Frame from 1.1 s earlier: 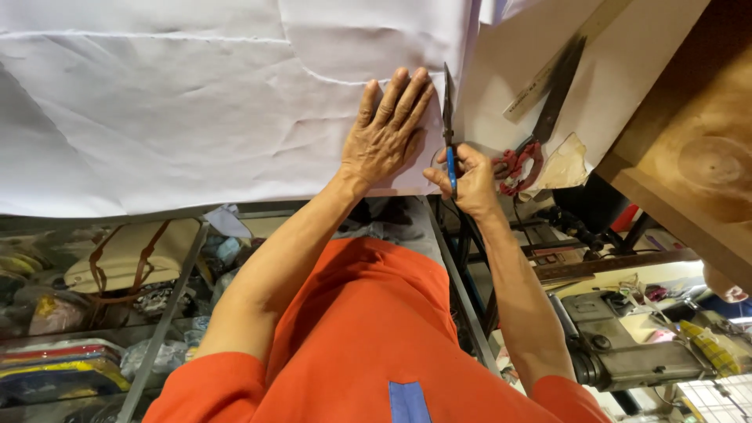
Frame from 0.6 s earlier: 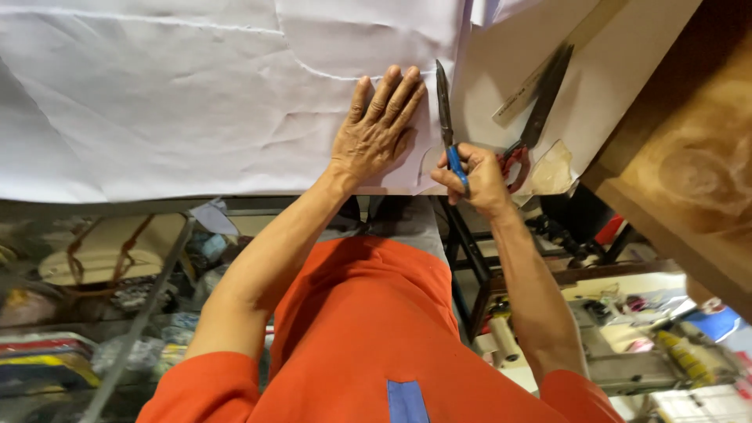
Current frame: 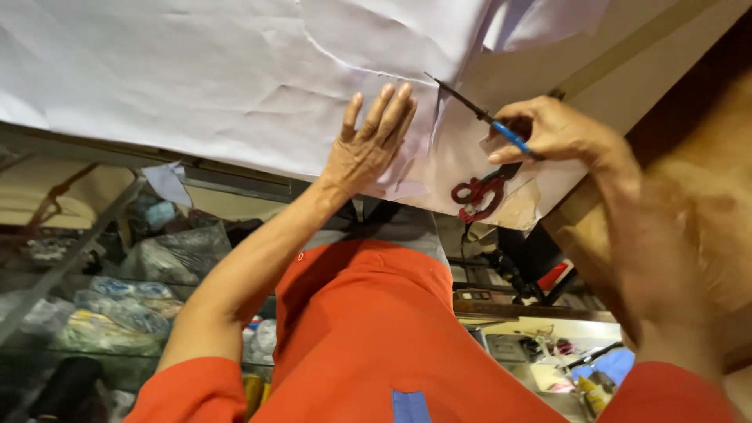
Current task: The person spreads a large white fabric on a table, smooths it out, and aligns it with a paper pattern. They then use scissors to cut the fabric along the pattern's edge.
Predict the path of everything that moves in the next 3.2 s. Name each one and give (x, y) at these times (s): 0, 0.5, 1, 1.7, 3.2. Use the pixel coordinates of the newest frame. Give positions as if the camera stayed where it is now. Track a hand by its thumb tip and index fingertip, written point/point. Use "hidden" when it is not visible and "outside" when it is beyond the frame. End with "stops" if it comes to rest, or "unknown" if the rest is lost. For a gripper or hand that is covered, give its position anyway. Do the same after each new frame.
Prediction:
blue-handled scissors: (485, 118) (491, 99) (478, 99) (463, 94) (423, 89)
left hand: (401, 137)/(417, 102) (404, 142)/(412, 108) (404, 143)/(413, 108) (407, 144)/(414, 107) (330, 94)/(317, 58)
right hand: (493, 161)/(491, 136) (512, 143)/(530, 120) (495, 151)/(520, 118) (483, 139)/(495, 108) (434, 140)/(455, 106)

